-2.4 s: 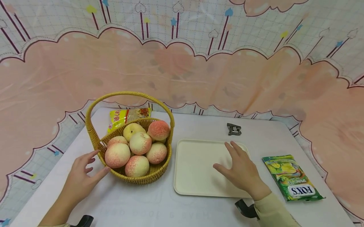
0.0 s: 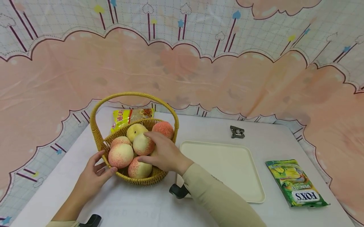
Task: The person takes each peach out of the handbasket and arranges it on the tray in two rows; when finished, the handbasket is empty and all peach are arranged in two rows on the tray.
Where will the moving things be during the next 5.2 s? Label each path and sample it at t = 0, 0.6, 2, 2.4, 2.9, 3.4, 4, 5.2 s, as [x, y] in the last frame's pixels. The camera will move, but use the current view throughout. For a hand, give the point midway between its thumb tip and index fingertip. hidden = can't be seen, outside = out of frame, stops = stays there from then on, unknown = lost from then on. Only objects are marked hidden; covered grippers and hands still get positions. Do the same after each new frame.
pink and cream peach: [144, 144] [144, 145] [144, 146] [144, 147] [145, 148] [145, 148] [154, 150] [187, 148]
right hand: [137, 146] [135, 147] [138, 148] [141, 146] [142, 148] [143, 149] [151, 150] [185, 148]

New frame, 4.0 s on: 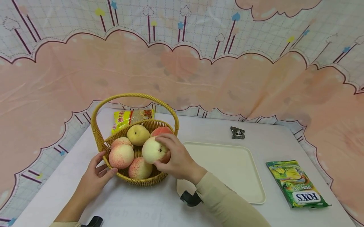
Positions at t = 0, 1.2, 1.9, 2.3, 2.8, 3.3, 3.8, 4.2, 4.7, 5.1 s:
pink and cream peach: [155, 151] [187, 149] [192, 148] [190, 149] [190, 148] [194, 151] [198, 152] [204, 152] [197, 148] [192, 147]
right hand: [152, 151] [185, 149] [189, 144] [187, 145] [187, 145] [188, 147] [193, 149] [199, 149] [194, 147] [189, 146]

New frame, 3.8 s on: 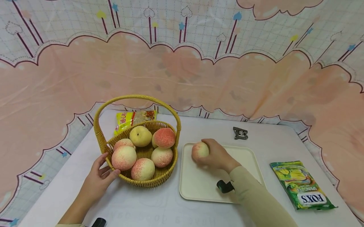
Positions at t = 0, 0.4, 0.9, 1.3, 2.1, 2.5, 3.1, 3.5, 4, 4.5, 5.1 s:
pink and cream peach: [201, 153] [206, 153] [200, 149] [194, 148] [192, 147] stops
right hand: [195, 150] [201, 150] [196, 148] [191, 147] [192, 145] [191, 145] [191, 144] [192, 143] [180, 149] [162, 152] [157, 144]

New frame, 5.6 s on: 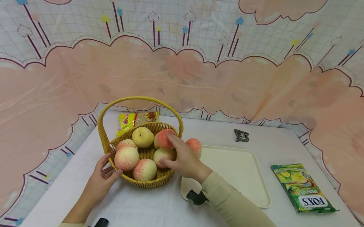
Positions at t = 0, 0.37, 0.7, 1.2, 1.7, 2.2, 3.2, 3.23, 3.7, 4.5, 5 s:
red-blushed peach: [167, 139] [166, 141] [165, 142] [165, 142] [166, 142] [167, 145] [167, 148] [167, 148] [167, 147] [167, 149] [172, 152]
right hand: [160, 146] [160, 149] [161, 150] [163, 149] [163, 150] [163, 149] [164, 150] [164, 150] [164, 149] [165, 149] [169, 152]

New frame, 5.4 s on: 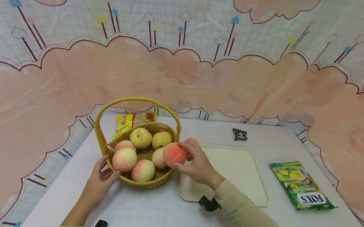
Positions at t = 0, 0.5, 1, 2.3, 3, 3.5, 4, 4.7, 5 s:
red-blushed peach: [175, 155] [180, 154] [184, 154] [212, 147] [211, 149] stops
right hand: [172, 154] [175, 152] [178, 153] [207, 145] [209, 147] [209, 146] [207, 145] [206, 146] [208, 143]

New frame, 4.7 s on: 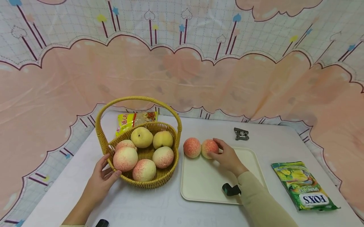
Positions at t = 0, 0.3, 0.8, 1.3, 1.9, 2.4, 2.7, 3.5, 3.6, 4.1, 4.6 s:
large pale pink peach: [126, 159] [126, 159] [126, 159] [126, 159] [126, 159] [126, 159] [126, 159] [126, 157] [128, 155] [146, 149] [168, 150]
right hand: [207, 145] [209, 143] [197, 144] [177, 155] [147, 153] [132, 150] [128, 152] [124, 154] [126, 152] [144, 148] [165, 148]

